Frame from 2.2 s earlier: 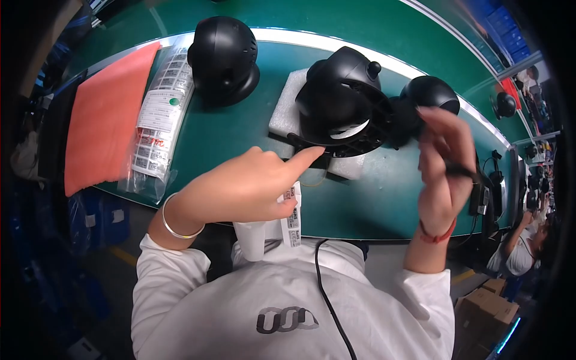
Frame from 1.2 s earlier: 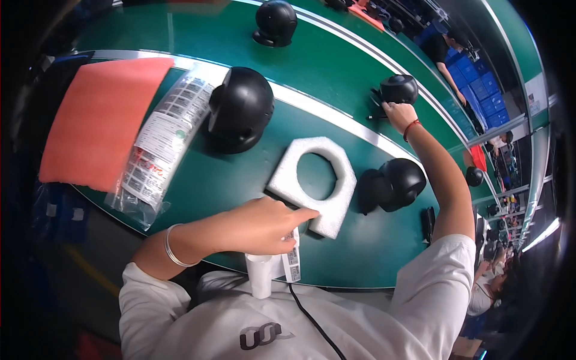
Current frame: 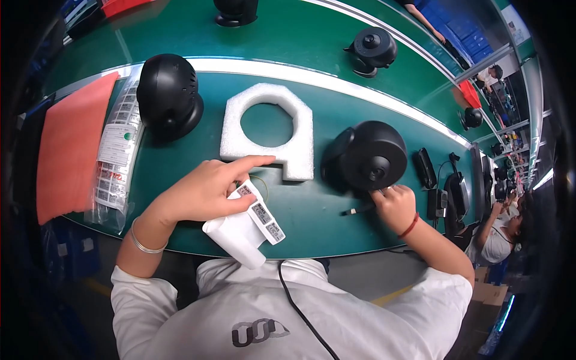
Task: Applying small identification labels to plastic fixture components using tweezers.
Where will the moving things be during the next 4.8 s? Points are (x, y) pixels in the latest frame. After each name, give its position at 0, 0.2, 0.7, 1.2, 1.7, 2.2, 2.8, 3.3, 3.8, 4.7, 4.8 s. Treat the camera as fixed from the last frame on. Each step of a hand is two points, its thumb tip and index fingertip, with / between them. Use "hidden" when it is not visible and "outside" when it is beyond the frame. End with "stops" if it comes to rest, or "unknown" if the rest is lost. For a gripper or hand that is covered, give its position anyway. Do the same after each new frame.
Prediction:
white label backing sheet: (245, 225) (245, 231) (244, 227) (277, 225) (269, 210) (266, 214) (269, 208) (272, 201) (270, 207) stops
black tweezers: (360, 210) (360, 213) (372, 190) (381, 154) (337, 228) (394, 208) (338, 231) (356, 215) (334, 197) (335, 203) (322, 207)
black plastic fixture: (367, 157) (382, 161) (395, 146) (326, 122) (312, 116) stops
left hand: (247, 199)/(269, 156) (251, 206)/(274, 165) (244, 197)/(257, 138) (273, 206)/(277, 201) (270, 197)/(266, 184) (273, 196)/(274, 191) (277, 201)/(273, 172) (274, 199)/(277, 186) (268, 202)/(278, 148) stops
right hand: (378, 196)/(373, 192) (371, 199)/(374, 197) (387, 190)/(387, 169) (362, 160)/(365, 137) (307, 196)/(315, 193) (413, 210)/(368, 193) (305, 219)/(301, 206) (330, 207)/(328, 198) (324, 191)/(316, 178) (316, 187)/(313, 179) (312, 189)/(303, 177)

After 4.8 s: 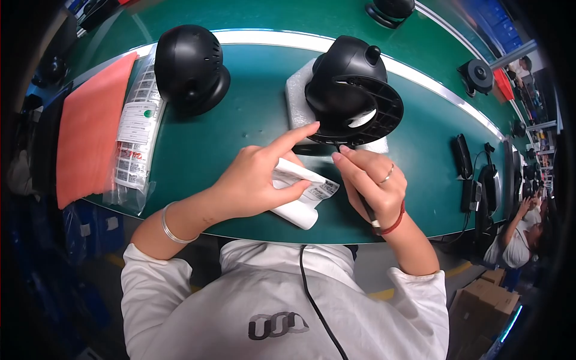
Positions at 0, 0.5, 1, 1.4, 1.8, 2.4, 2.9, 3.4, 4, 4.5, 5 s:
white label backing sheet: (301, 193) (304, 191) (299, 197) (298, 194) (300, 195) (312, 182) (313, 180) (311, 185) (309, 170) (308, 176) (303, 192)
black tweezers: (360, 191) (367, 98) (364, 29) (352, 17) (404, 29) (487, 76) (446, 122) (376, 182) (426, 169) (424, 176) (388, 182)
black plastic fixture: (353, 90) (353, 90) outside outside (440, 36) stops
black plastic fixture: (390, 11) (390, 11) (390, 11) (390, 11) (429, 17) (427, 54) (356, 86) stops
left hand: (303, 187)/(315, 125) (305, 182)/(308, 115) (302, 189)/(304, 123) (299, 188)/(303, 127) (298, 191)/(305, 129) (311, 174)/(308, 115) (304, 164)/(308, 146) (311, 181)/(309, 170) (301, 161)/(304, 137) (299, 173)/(312, 128) (300, 182)/(315, 121)
right hand: (349, 170)/(342, 156) (442, 119)/(426, 100) (374, 39)/(384, 35) (363, 21)/(365, 18) (409, 37)/(413, 37) (456, 67)/(457, 66) (376, 151)/(403, 122) (343, 181)/(347, 174) (394, 183)/(398, 154) (389, 173)/(400, 162) (368, 170)/(373, 161)

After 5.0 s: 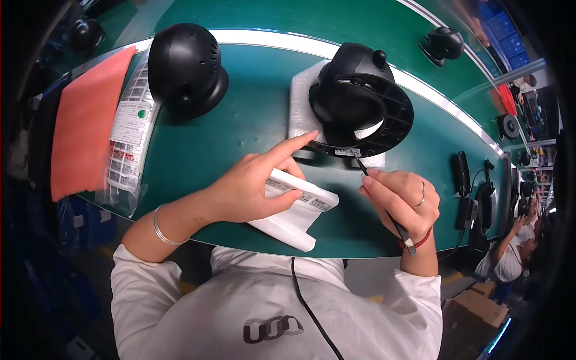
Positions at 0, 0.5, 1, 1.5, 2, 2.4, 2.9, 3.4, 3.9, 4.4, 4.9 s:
white label backing sheet: (297, 207) (296, 209) (297, 213) (296, 209) (296, 216) (292, 227) (289, 237) (301, 220) (299, 223) (314, 197) (301, 209)
black tweezers: (385, 202) (390, 200) (384, 206) (386, 92) (376, 35) (331, 51) (233, 102) (481, 119) (456, 113) (439, 109) (352, 226)
white foam cradle: (322, 119) (322, 119) (322, 119) (322, 119) (322, 119) (322, 119) (322, 119) (322, 119) (428, 183) (358, 113) (351, 108)
black plastic fixture: (360, 99) (360, 99) (360, 99) (350, 98) (393, 18) outside stops
black plastic fixture: (187, 70) (187, 70) (187, 70) (187, 70) (187, 70) (187, 70) (194, 46) (400, 80) (453, 182) (390, 98) (387, 93)
left hand: (294, 196)/(313, 133) (295, 197)/(314, 133) (297, 201)/(318, 134) (300, 196)/(315, 133) (303, 197)/(316, 136) (306, 211)/(334, 184) (302, 224)/(325, 204) (309, 207)/(318, 181) (301, 213)/(314, 194) (301, 184)/(307, 161) (304, 182)/(295, 177)
right hand: (365, 189)/(371, 180) (367, 180)/(372, 176) (359, 180)/(364, 176) (399, 126)/(402, 94) (386, 40)/(391, 34) (317, 38)/(314, 35) (241, 84)/(238, 79) (437, 100)/(467, 107) (468, 184)/(481, 195) (411, 101)/(416, 103) (322, 212)/(339, 182)

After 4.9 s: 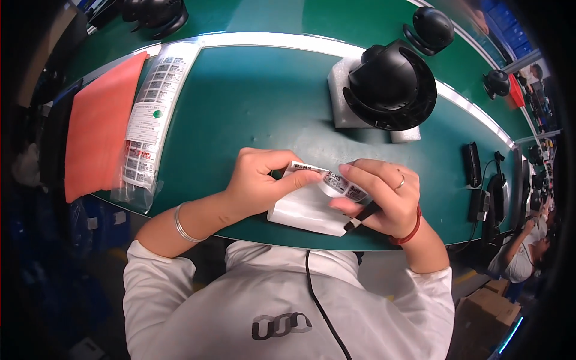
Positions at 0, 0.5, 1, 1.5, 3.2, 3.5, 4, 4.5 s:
white label backing sheet: (313, 200) (321, 207) (319, 196) (324, 180) hidden (333, 187) (333, 185) (319, 176)
black tweezers: (363, 214) (361, 207) (422, 180) (361, 202) (388, 168) (407, 149) (400, 164) (468, 55)
black plastic fixture: (391, 85) (391, 85) (391, 85) (391, 85) (391, 85) (391, 85) (391, 85) (405, 64)
left hand: (315, 173)/(306, 170) (305, 176)/(309, 169) (305, 173)/(316, 165) (306, 170)/(308, 129) unknown
right hand: (333, 202)/(349, 171) (344, 185)/(348, 179) (456, 175)/(410, 169) (344, 198)/(347, 186) (379, 153)/(380, 141) (388, 144)/(389, 134) (384, 147)/(387, 139) (421, 49)/(433, 54)

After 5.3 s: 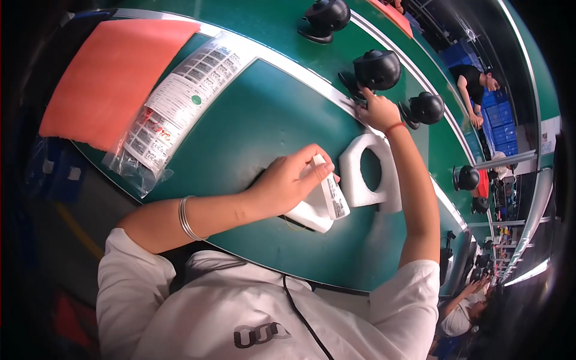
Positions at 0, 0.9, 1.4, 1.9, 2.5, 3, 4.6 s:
white label backing sheet: (320, 196) (324, 209) (316, 232) (314, 241) (313, 246) (313, 240) (309, 228)
black tweezers: (358, 101) (356, 175) (347, 246) (339, 244) (351, 247) (360, 244) (382, 237)
black plastic fixture: (373, 72) (395, 170) stops
left hand: (329, 168)/(327, 171) (331, 180)/(336, 181) (331, 218)/(334, 204) (325, 222)/(329, 216) (325, 222)/(325, 214) (326, 219)/(328, 217) (323, 204)/(321, 199)
right hand: (360, 108)/(360, 92) (391, 198)/(419, 180) (335, 223)/(346, 214) (333, 224)/(339, 221) (336, 226)/(344, 226) (337, 231)/(344, 223) (359, 251)/(372, 222)

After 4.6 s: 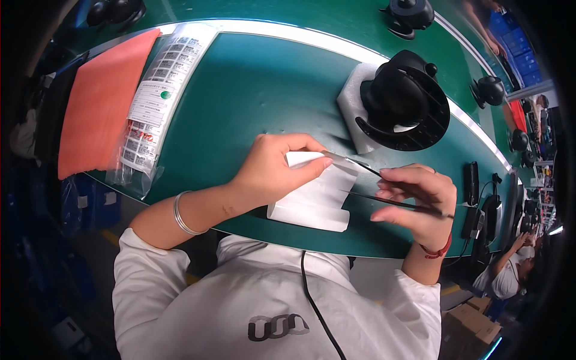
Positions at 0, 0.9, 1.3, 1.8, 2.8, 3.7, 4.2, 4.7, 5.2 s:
white label backing sheet: (313, 193) (317, 195) (314, 198) (315, 200) (316, 205) (307, 187) (309, 184) stops
black tweezers: (400, 193) (407, 198) (405, 196) (403, 193) hidden (444, 82) (460, 88) (492, 113) (441, 104)
black plastic fixture: (404, 101) (404, 101) (404, 101) (404, 101) (411, 99) (446, 27) stops
black plastic fixture: (408, 15) (408, 15) (408, 15) (408, 15) (408, 15) (408, 15) (494, 53) hidden (401, 87)
left hand: (323, 163)/(322, 157) (323, 176)/(328, 163) (322, 177)/(327, 163) unknown
right hand: (374, 215)/(384, 174) (398, 187)/(404, 176) unknown

